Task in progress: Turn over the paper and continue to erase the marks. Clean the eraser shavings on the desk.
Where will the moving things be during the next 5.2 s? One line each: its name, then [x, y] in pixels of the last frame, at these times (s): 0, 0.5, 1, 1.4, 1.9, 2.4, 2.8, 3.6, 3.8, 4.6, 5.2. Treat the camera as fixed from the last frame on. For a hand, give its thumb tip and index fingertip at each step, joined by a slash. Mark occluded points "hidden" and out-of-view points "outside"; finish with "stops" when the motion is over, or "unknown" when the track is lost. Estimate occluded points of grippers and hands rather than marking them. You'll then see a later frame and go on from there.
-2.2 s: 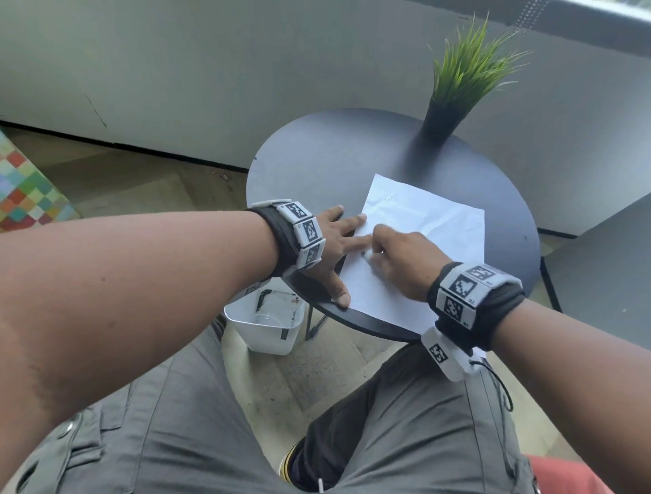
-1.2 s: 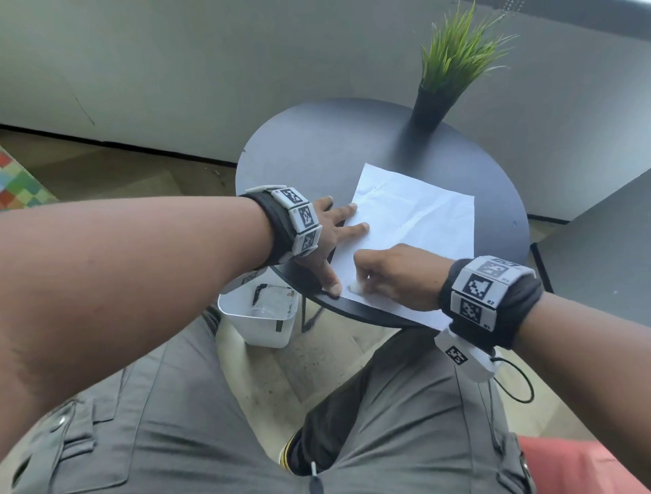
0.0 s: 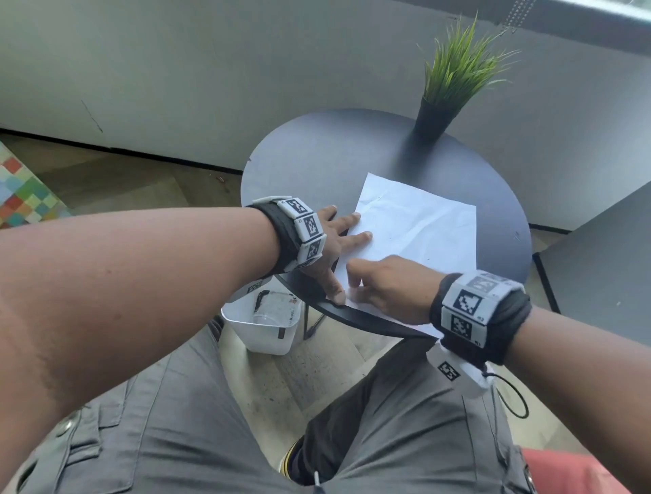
white sheet of paper: [410, 249] [410, 249] [400, 254] [359, 248] [329, 266] [331, 258] [385, 156] [432, 154] [467, 118] [369, 141] [367, 148]
small white eraser: [353, 293] [371, 243] [466, 236] [475, 247] [475, 247] [475, 247] [475, 247] [475, 247] [475, 247] [470, 213] [408, 163]
left hand: [345, 303]/[368, 231] [343, 303]/[362, 225] [343, 305]/[349, 234] [361, 327]/[334, 285] [312, 246]/[289, 210] [288, 210]/[289, 213] [328, 126]/[326, 117] [315, 170]/[276, 130] [338, 171]/[312, 186] [315, 149]/[325, 147] [329, 163]/[330, 147]
right hand: [351, 293]/[358, 289] [371, 242]/[381, 243] [460, 234]/[469, 235] [470, 270]/[473, 272] [374, 293]/[399, 287] [380, 261]/[390, 243] [450, 191]/[460, 197] [503, 178]/[497, 186] [504, 175]/[504, 180] [469, 219]/[477, 210] [413, 161]/[416, 160]

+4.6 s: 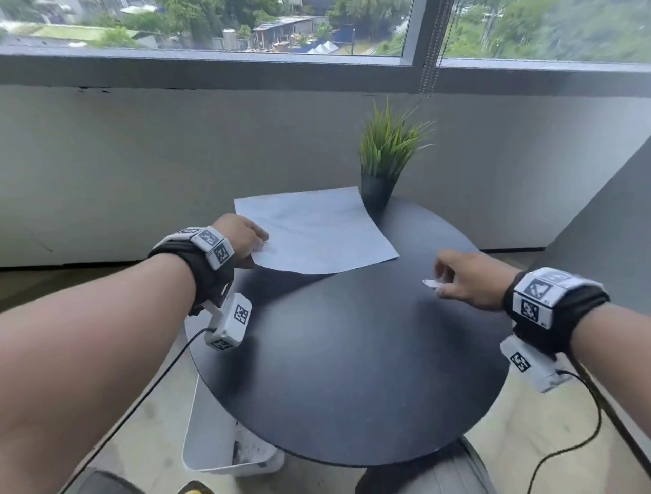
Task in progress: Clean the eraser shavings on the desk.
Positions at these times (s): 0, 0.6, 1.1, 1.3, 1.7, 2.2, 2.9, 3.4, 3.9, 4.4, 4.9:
small white eraser: [433, 284] [360, 239] [363, 233] stops
white plastic waste bin: [230, 433] [230, 433] [230, 433] [230, 433] [230, 433] [230, 433] [230, 433] [230, 433] [230, 433] [230, 433] [240, 422]
left hand: [259, 249]/[269, 245] [278, 257]/[277, 239] [288, 264]/[278, 240] [280, 286]/[276, 253] [281, 304]/[278, 274] [313, 349]/[297, 313] [341, 340]/[327, 343] [328, 306]/[329, 283] [334, 353]/[327, 331] [258, 347]/[247, 314] [217, 418]/[199, 437]
right hand: [433, 291]/[439, 280] [364, 237]/[367, 234] [346, 334]/[349, 298] [322, 308]/[329, 286] [303, 323]/[313, 283] [395, 353]/[415, 313] [384, 288]/[381, 270] [338, 362]/[330, 345] [370, 406]/[365, 342] [269, 453]/[297, 374] [238, 475]/[281, 377]

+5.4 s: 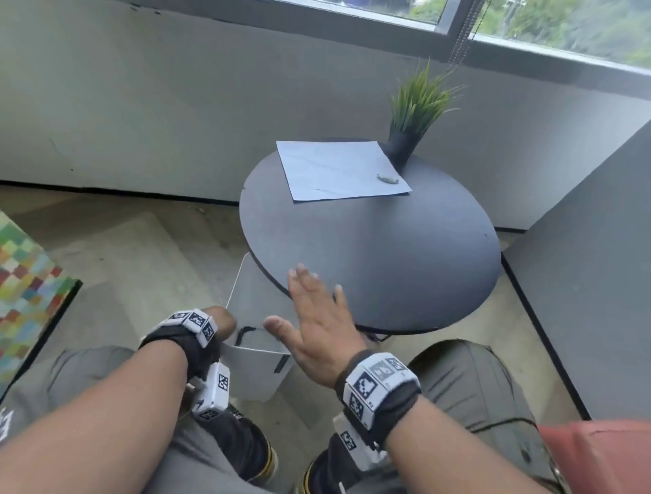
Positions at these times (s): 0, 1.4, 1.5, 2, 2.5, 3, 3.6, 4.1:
white plastic waste bin: [256, 336] [253, 323] [253, 323] [254, 315] [256, 311] [256, 311] [252, 315] [249, 317]
left hand: [228, 323]/[224, 330] [220, 315]/[211, 332] [220, 314]/[214, 331] [223, 311]/[219, 328] [224, 306]/[222, 325] [223, 306]/[219, 325] [224, 302]/[223, 317] [224, 300]/[220, 317]
right hand: [270, 318]/[293, 271] [405, 256]/[431, 258] [346, 277]/[368, 250] [320, 274]/[336, 241] [299, 282]/[301, 243] [282, 255]/[291, 224] [337, 264]/[365, 237] [262, 290]/[277, 251]

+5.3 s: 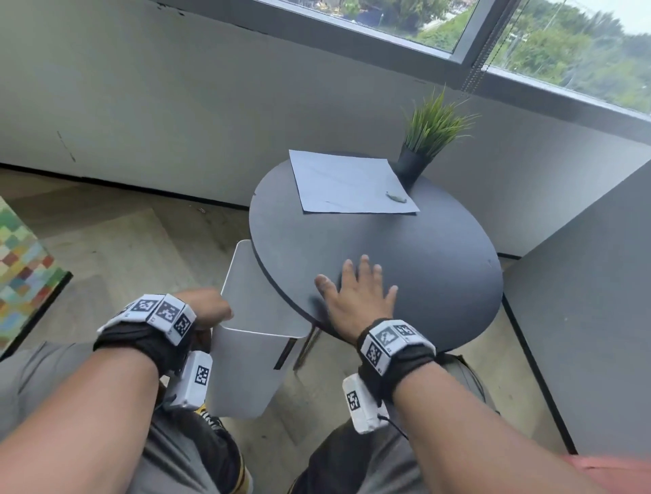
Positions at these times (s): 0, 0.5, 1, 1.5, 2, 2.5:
white plastic waste bin: [256, 331] [242, 339] [257, 337] [258, 335] [257, 339] [244, 336]
left hand: [225, 317]/[213, 329] [224, 317]/[221, 334] [226, 319]/[220, 333] [236, 316]/[226, 329] [232, 313]/[222, 326] [229, 322]/[223, 336]
right hand: [321, 278]/[351, 260] [257, 329]/[259, 290] [451, 237]/[466, 226] [409, 231]/[417, 219] [353, 318]/[340, 269] [249, 332]/[254, 295]

